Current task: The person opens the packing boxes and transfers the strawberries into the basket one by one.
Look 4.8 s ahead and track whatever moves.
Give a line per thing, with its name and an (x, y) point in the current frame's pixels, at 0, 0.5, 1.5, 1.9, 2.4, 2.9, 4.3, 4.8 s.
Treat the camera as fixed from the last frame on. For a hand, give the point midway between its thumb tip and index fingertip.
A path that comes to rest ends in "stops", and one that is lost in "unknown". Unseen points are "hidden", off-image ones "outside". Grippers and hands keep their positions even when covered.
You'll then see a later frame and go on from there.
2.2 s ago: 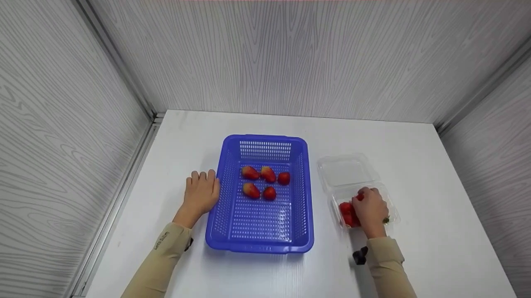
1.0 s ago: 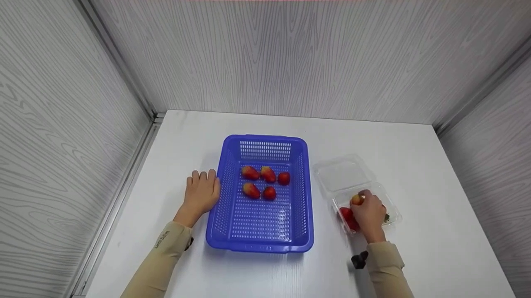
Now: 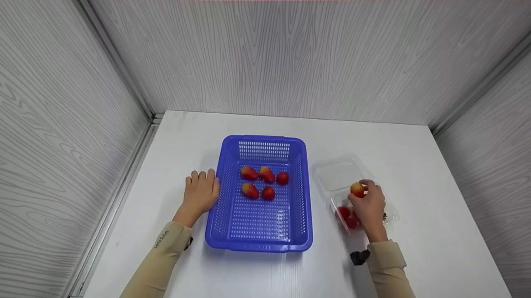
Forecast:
red and yellow strawberry: (358, 190) (340, 179) (297, 172) (295, 174) (284, 180) hidden hidden (283, 199)
right hand: (353, 184) (335, 174) (291, 168) (288, 171) (281, 179) stops

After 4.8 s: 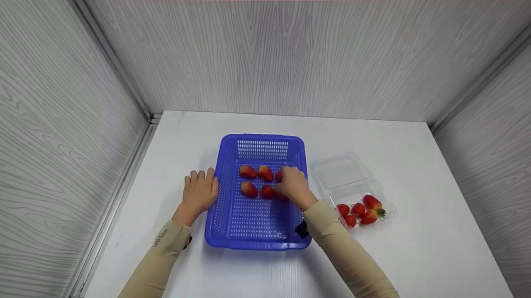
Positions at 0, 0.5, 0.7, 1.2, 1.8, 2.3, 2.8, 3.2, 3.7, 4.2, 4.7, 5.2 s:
small red strawberry: (343, 210) (343, 210) (343, 210) (343, 210) (342, 205) (340, 202) (340, 198) (342, 194) (344, 191) (347, 192) (349, 187) (342, 176)
right hand: (277, 178) (292, 169) (303, 170) (334, 184) (339, 201) (336, 196) (336, 192) (339, 188) (340, 185) (341, 184) (343, 180) (335, 170)

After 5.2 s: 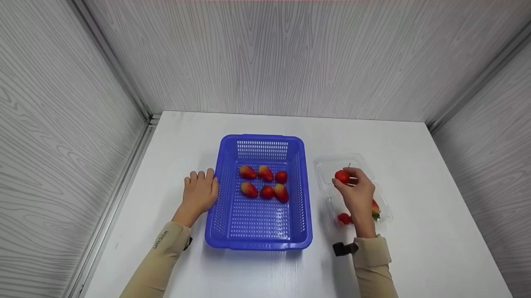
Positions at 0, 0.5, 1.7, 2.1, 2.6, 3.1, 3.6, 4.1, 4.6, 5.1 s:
small red strawberry: (342, 176) (316, 171) (256, 191) (251, 200) (247, 209) (245, 215) (245, 208) stops
right hand: (335, 170) (309, 165) (250, 185) (245, 195) (241, 204) (240, 210) (241, 203) (244, 200) (244, 199) (246, 196)

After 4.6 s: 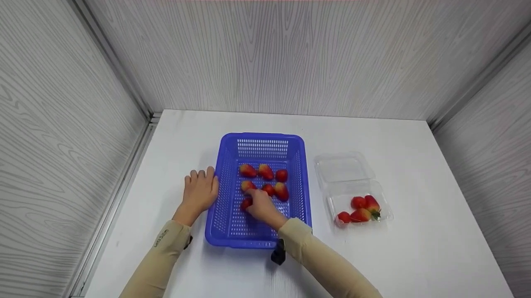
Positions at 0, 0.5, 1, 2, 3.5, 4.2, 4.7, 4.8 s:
small red strawberry: (358, 203) (358, 203) (358, 203) hidden (347, 200) (348, 193) (337, 180) (333, 180)
right hand: (244, 197) (246, 194) (250, 192) (329, 176) (342, 197) (344, 187) (331, 175) (326, 174)

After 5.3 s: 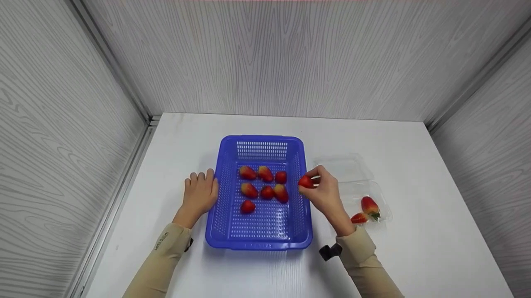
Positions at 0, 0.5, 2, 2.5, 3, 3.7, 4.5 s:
small red strawberry: (305, 182) (279, 190) (269, 200) (267, 203) (266, 204) (268, 211) (268, 211)
right hand: (299, 178) (275, 185) (265, 196) (262, 195) (263, 194) (270, 189) (324, 179)

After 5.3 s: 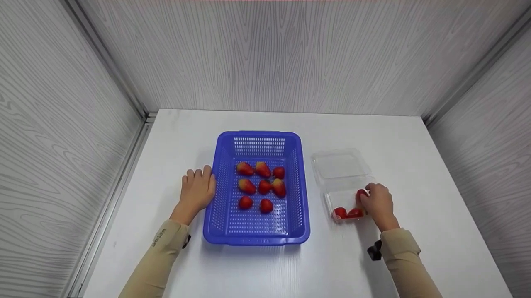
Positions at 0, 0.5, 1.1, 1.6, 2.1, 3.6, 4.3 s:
large strawberry with green leaves: (363, 197) (357, 196) (354, 195) (356, 192) (358, 190) (304, 176) (283, 186)
right hand: (360, 187) (354, 189) (350, 192) (353, 189) (353, 182) (302, 172) (282, 184)

